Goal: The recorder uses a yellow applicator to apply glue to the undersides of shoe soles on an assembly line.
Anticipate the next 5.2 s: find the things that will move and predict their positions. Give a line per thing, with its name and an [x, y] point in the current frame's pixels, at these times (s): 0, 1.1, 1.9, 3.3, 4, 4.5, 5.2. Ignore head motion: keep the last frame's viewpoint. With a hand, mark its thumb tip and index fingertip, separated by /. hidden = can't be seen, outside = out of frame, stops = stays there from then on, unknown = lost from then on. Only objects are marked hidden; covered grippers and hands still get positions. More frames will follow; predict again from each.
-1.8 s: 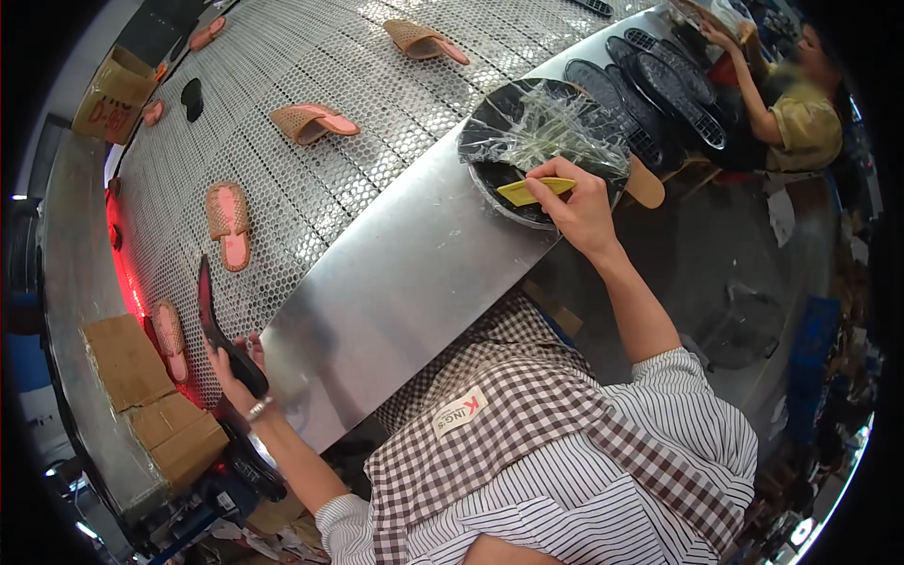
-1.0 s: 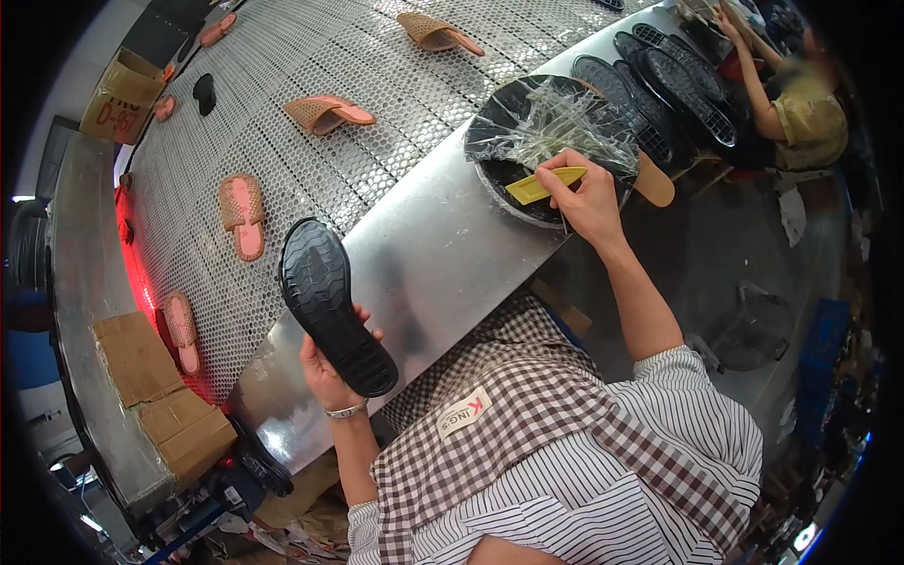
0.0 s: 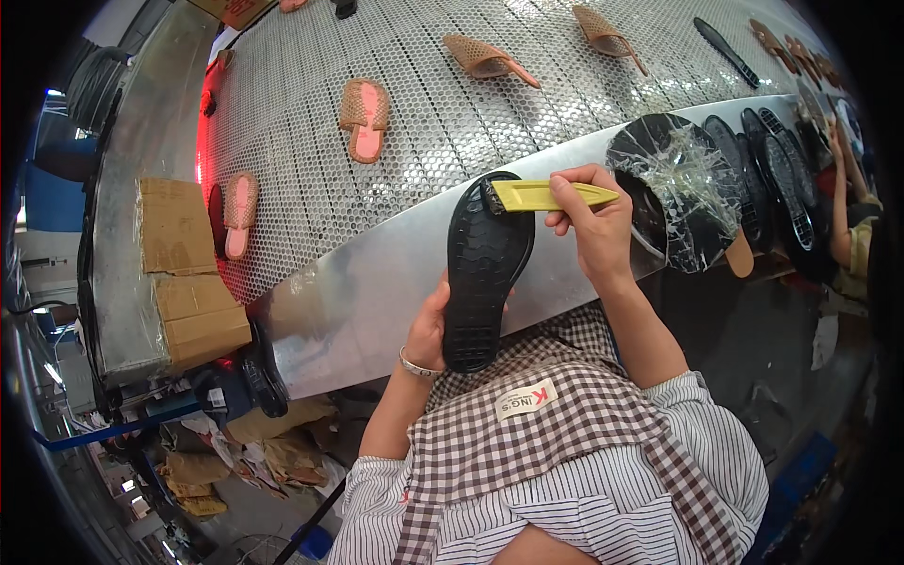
yellow glue brush: [551, 195] [481, 291] [472, 254] [617, 221] [538, 219] [503, 235] [456, 258]
black shoe sole: [483, 271] [451, 236] [465, 292] [426, 271] [430, 285] [432, 278] [418, 242]
left hand: [442, 280]/[478, 259] [418, 220]/[459, 205] [441, 237]/[491, 237] [445, 300]/[429, 266] [468, 317]/[444, 284] [485, 289]/[426, 252] [457, 227]/[402, 231]
right hand: [558, 179]/[555, 180] [473, 277]/[475, 276] [487, 266]/[484, 255] [633, 206]/[628, 206] [545, 204]/[544, 207] [510, 220]/[508, 224] [459, 247]/[459, 250]

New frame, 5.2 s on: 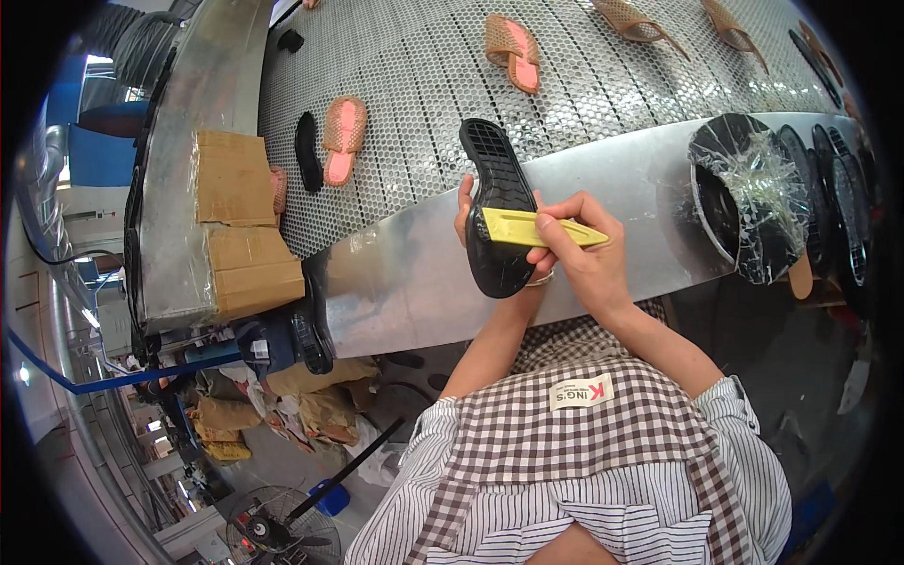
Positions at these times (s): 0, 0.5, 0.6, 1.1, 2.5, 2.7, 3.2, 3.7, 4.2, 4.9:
yellow glue brush: [540, 229] [520, 248] [517, 251] [517, 238] [549, 159] [557, 153] [559, 178] [555, 203] [549, 234] [559, 173]
black shoe sole: [499, 209] [498, 204] [503, 206] [518, 233] [524, 229] [525, 230] [500, 226] [483, 232] [493, 235] [520, 251]
left hand: [540, 198]/[484, 195] [561, 203]/[524, 177] [574, 218]/[545, 190] [582, 248]/[568, 238] [500, 267]/[539, 208] [509, 275]/[541, 214] [462, 254]/[501, 211] [431, 234]/[488, 217] [438, 232]/[495, 218] [473, 238]/[531, 234]
right hand: [545, 218]/[544, 221] [518, 239]/[521, 241] [515, 241]/[519, 243] [505, 232]/[515, 229] [546, 137]/[548, 143] [560, 132]/[559, 138] [564, 162]/[564, 165] [558, 193]/[549, 192] [542, 230]/[536, 225] [558, 164]/[558, 166]

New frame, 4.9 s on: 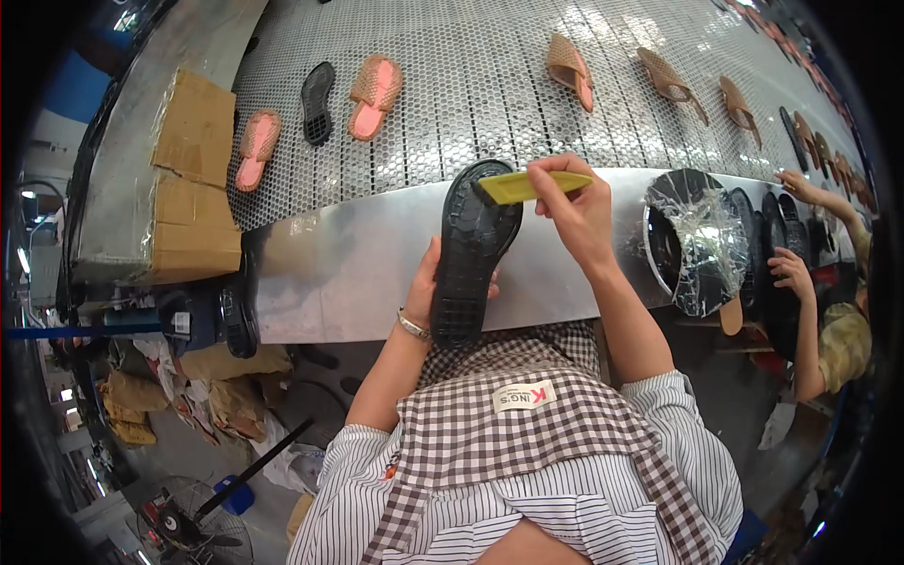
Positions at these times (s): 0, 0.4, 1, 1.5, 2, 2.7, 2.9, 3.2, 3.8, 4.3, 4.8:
yellow glue brush: [530, 185] [501, 242] [452, 279] [442, 285] [524, 257] [500, 231] [515, 220] [521, 217] [535, 215] [583, 228] [684, 227]
black shoe sole: [472, 254] [455, 243] [434, 227] [421, 228] [309, 285] [367, 441] [391, 428] [396, 412] hidden hidden hidden
left hand: [428, 234]/[485, 239] [410, 231]/[464, 228] [401, 212]/[451, 203] [387, 215]/[441, 204] [272, 307]/[306, 268] [346, 457]/[352, 428] [368, 445]/[377, 417] [373, 429]/[386, 402] [391, 423]/[404, 410] [337, 337]/[339, 326] [458, 127]/[449, 113]
right hand: [532, 177]/[530, 178] [502, 244]/[503, 238] [470, 290]/[476, 284] [452, 302]/[462, 295] [540, 245]/[535, 243] [522, 215]/[509, 214] [533, 204]/[518, 203] [535, 199]/[520, 202] [548, 197]/[532, 199] [603, 209]/[593, 210] [716, 222]/[702, 223]

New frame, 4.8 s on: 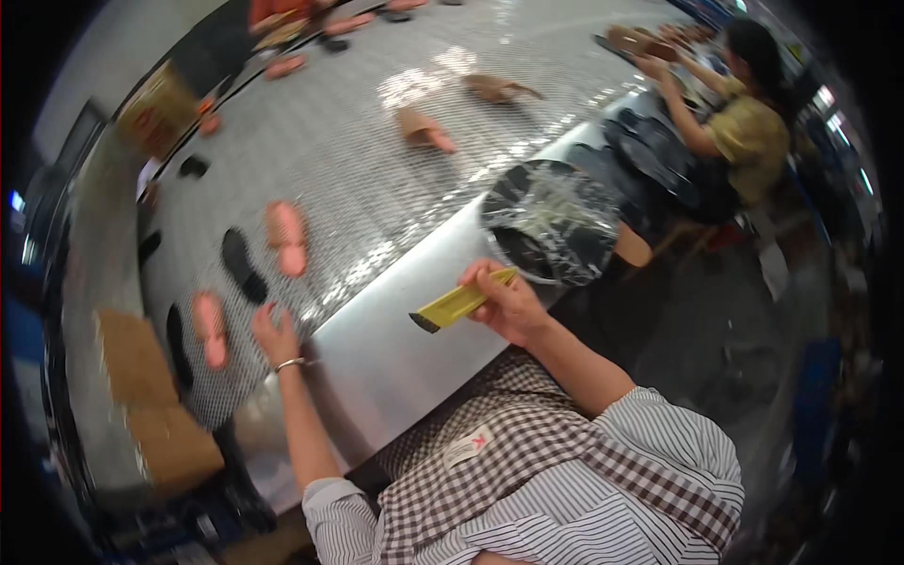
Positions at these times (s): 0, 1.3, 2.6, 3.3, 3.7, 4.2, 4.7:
yellow glue brush: [460, 301] hidden [634, 212] [630, 210] [641, 203] hidden hidden
black shoe sole: hidden [643, 148] [502, 109] stops
black shoe sole: hidden hidden [651, 178] [651, 178] [615, 175] [668, 162] [660, 145]
left hand: [285, 312]/[274, 304] [276, 317]/[270, 316] [267, 322]/[262, 323] [265, 328]/[260, 327] [260, 330]/[256, 330] [257, 333]/[252, 332] [250, 336]/[241, 329]
right hand: [493, 267]/[481, 279] [657, 190]/[668, 164] [619, 229]/[631, 204] [615, 227]/[629, 203] [623, 209]/[643, 195] [649, 201]/[668, 196] [654, 192]/[668, 181]

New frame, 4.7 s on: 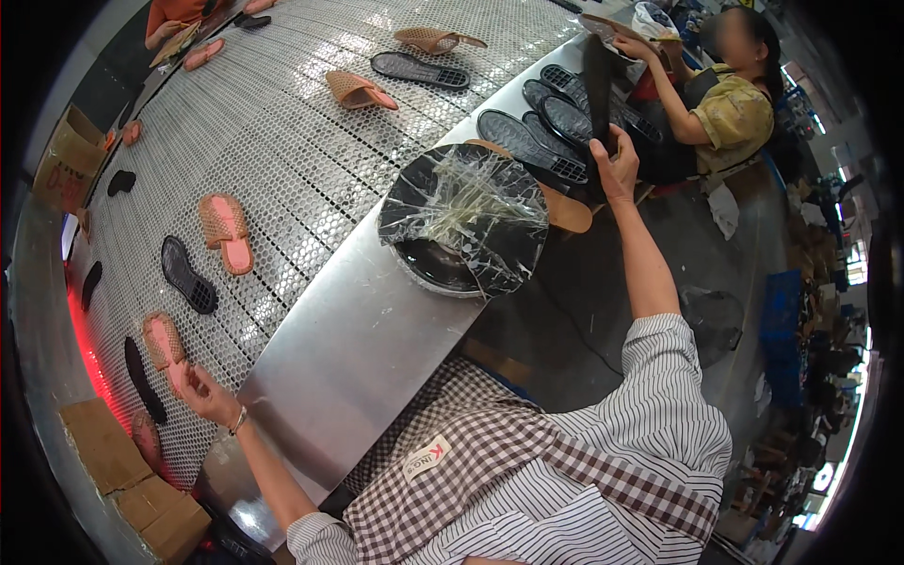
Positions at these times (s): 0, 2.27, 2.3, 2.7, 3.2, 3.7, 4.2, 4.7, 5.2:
yellow glue brush: hidden [378, 267] [373, 271] [355, 244] [360, 305] [368, 372] [352, 379] [391, 362] [364, 357]
black shoe sole: [597, 90] [330, 125] [325, 128] [286, 151] [338, 107] [313, 148] stops
black shoe sole: hidden [251, 261] [251, 278] [305, 380] [303, 381] [297, 389] [286, 315] [318, 297] [311, 324]
black shoe sole: [188, 274] [188, 274] [188, 274] [188, 274] [188, 274] [188, 274] [188, 274] [190, 245] [102, 263]
left hand: [200, 363]/[189, 358] [201, 352]/[204, 298] [208, 374]/[208, 322] [274, 429]/[290, 401] [298, 454]/[293, 411] [317, 453]/[301, 421] [320, 426]/[279, 388] [242, 233]/[202, 244] [140, 277]/[107, 283]
right hand: [595, 138]/[609, 126] [333, 101]/[290, 161] [330, 105]/[291, 163] [265, 152]/[275, 170] [295, 88]/[330, 96] [339, 401]/[317, 375] [325, 394]/[313, 376] [360, 376]/[346, 350] [337, 371]/[329, 354]

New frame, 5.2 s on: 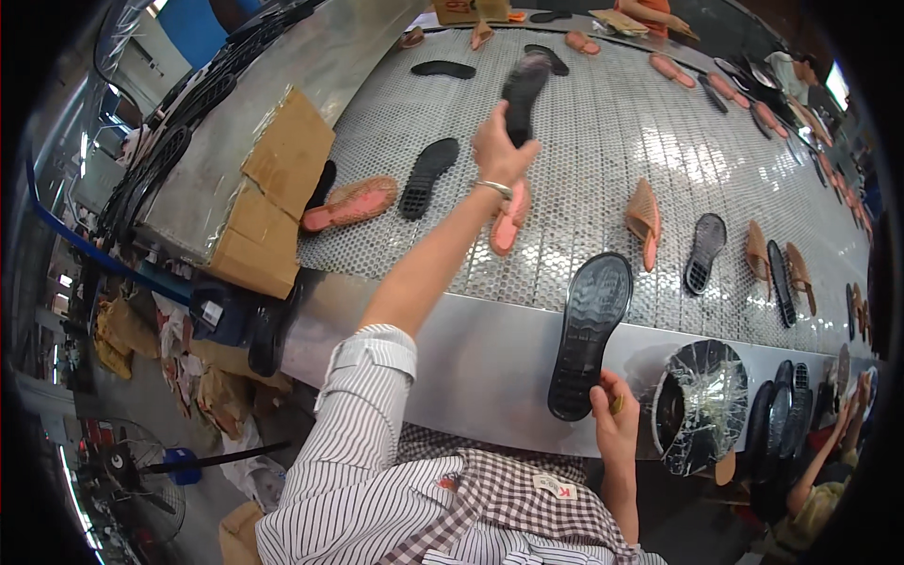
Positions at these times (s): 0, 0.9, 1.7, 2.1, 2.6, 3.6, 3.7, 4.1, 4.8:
yellow glue brush: [617, 403] hidden [554, 372] [546, 364] [531, 363] [521, 357] stops
black shoe sole: [588, 335] [566, 232] stops
black shoe sole: [428, 178] [429, 174] [284, 331] [274, 338] [274, 338] [274, 338] [274, 338] [274, 338] hidden
black shoe sole: [322, 184] [322, 184] [322, 184] [322, 184] [322, 184] [329, 200] [327, 204] [300, 290] [283, 330]
left hand: [533, 146]/[500, 106] [456, 198]/[426, 175] [306, 367]/[286, 345] [363, 321]/[359, 305] [343, 303]/[337, 293] [346, 232]/[321, 224] [343, 229]/[317, 225] [303, 331]/[260, 309] [395, 262]/[393, 248]
right hand: [594, 389]/[596, 373] [596, 362]/[599, 343] [602, 350]/[565, 359] [575, 348]/[551, 352] [564, 346]/[540, 352] [553, 343]/[528, 347] stops

